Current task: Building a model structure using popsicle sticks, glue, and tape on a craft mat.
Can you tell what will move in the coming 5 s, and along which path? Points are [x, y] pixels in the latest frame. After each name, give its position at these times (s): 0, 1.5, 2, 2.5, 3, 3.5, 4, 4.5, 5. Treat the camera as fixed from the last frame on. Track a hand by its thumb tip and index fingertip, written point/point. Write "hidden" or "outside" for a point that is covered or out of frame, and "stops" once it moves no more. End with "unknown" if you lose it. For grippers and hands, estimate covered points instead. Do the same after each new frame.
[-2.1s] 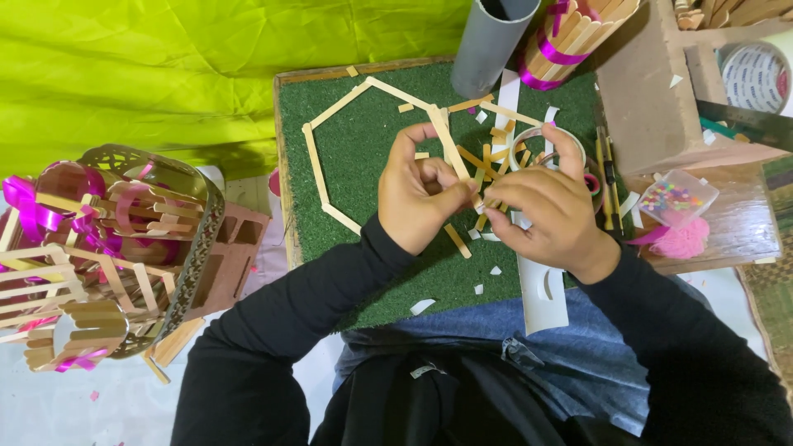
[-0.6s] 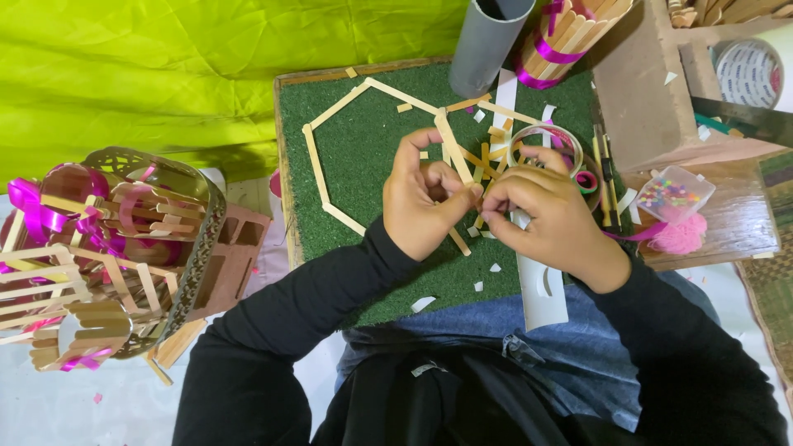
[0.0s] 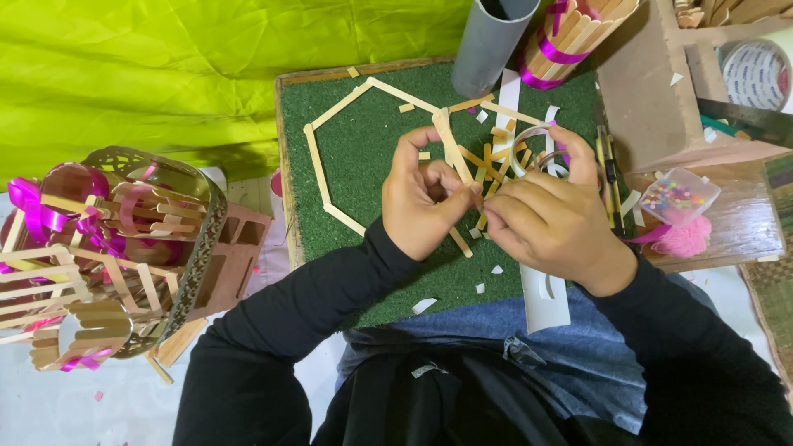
wooden popsicle stick: [455, 154] [482, 149] [500, 96] [406, 82] [402, 68] [405, 66] [411, 60] [403, 77] [403, 86]
left hand: [474, 187]/[443, 133] [478, 177]/[469, 178] [467, 160]/[432, 122] [371, 74]/[364, 72] [368, 84]/[372, 72] [365, 83]/[370, 76] [369, 83]/[372, 67] [366, 84]/[372, 65] [363, 75]/[373, 70]
right hand: [488, 195]/[492, 202] [477, 176]/[484, 175] [497, 112]/[504, 118] [425, 87]/[412, 76] [428, 78]/[423, 74] [436, 80]/[425, 64] [433, 85]/[425, 58] [426, 90]/[424, 81] [421, 93]/[420, 85]

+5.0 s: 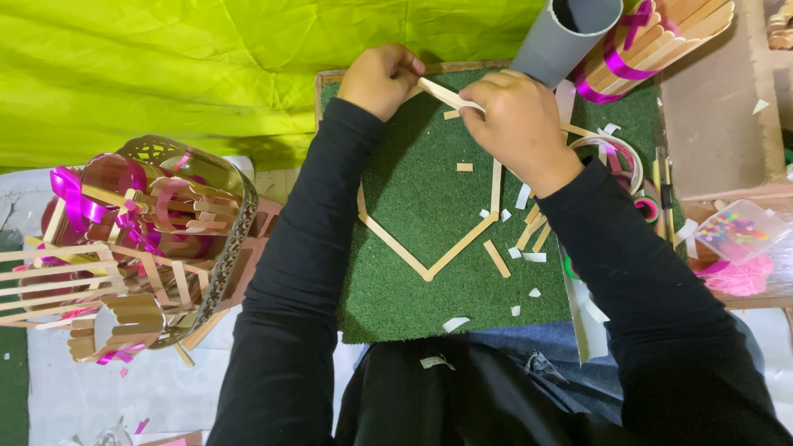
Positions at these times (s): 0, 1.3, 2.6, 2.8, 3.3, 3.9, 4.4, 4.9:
left hand: [407, 78]/[417, 74] [415, 81]/[417, 78] [412, 82]/[405, 52] [412, 83]/[405, 52] [408, 72]/[404, 53] outside outside [555, 217]/[550, 192]
right hand: [471, 106]/[470, 97] [483, 113]/[477, 104] [470, 112]/[453, 64] [469, 111]/[449, 57] [467, 96]/[475, 50] [603, 179]/[615, 121] [698, 347]/[738, 316] [612, 266]/[639, 239]

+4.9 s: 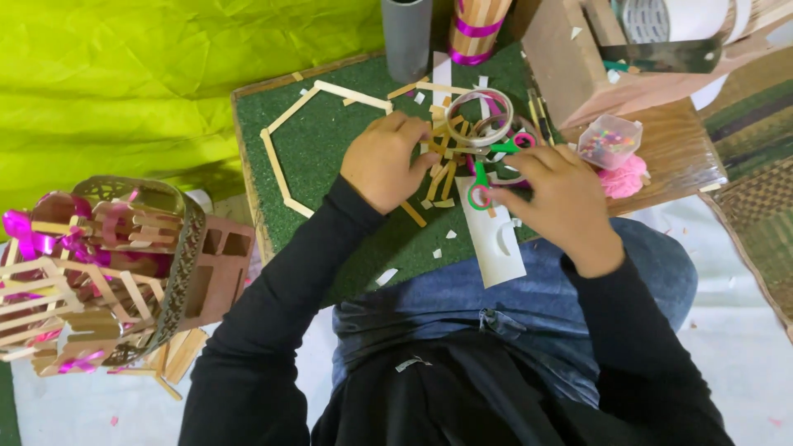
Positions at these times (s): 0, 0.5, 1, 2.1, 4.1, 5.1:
thin white tape roll: [480, 118] [466, 119] [442, 58] [373, 33] [381, 47] [400, 43]
green-handled scissors: [487, 164] [487, 164] [487, 164] [487, 164] [487, 164] [470, 150]
left hand: [434, 156]/[424, 136] [472, 145]/[469, 127] [427, 83]/[436, 86] [358, 61]/[372, 50] [361, 56]/[380, 51] [395, 69]/[405, 45]
right hand: [490, 187]/[506, 159] [492, 189]/[489, 156] [487, 190]/[493, 133] outside unknown

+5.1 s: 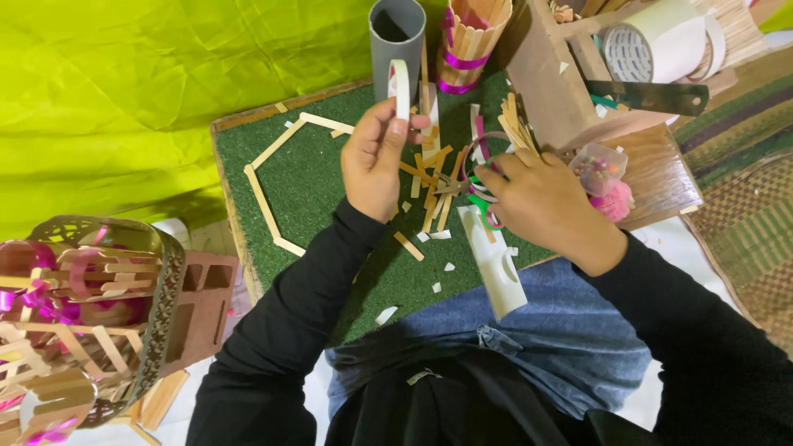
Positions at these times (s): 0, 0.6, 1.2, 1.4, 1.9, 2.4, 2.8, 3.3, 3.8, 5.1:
thin white tape roll: [399, 94] [423, 128] [421, 138] [427, 116] [481, 160] [470, 190] [476, 190] [471, 188] [476, 193] [473, 195]
green-handled scissors: [471, 192] [478, 182] [523, 175] [534, 165] [538, 157] [524, 160] [541, 145] [533, 187] stops
brown cardboard tape ring: [494, 161] [494, 161] [463, 189] [469, 194] stops
loose magenta ribbon strip: hidden hidden [510, 225] [523, 216] stops
left hand: [396, 122]/[405, 97] [412, 133]/[408, 87] [408, 126]/[412, 97] [415, 145]/[407, 95] [439, 178]/[470, 158] [467, 187]/[480, 174] [473, 192]/[485, 152] [465, 191]/[478, 150] [471, 201]/[490, 158] [461, 193]/[479, 141]
right hand: [495, 208]/[482, 170] [499, 210]/[494, 177] [509, 216]/[503, 151] [512, 200]/[517, 144] [504, 165]/[533, 115] [495, 175]/[514, 125] [508, 175]/[529, 111] [545, 233]/[538, 185] [547, 227]/[534, 190] [541, 230]/[532, 184]

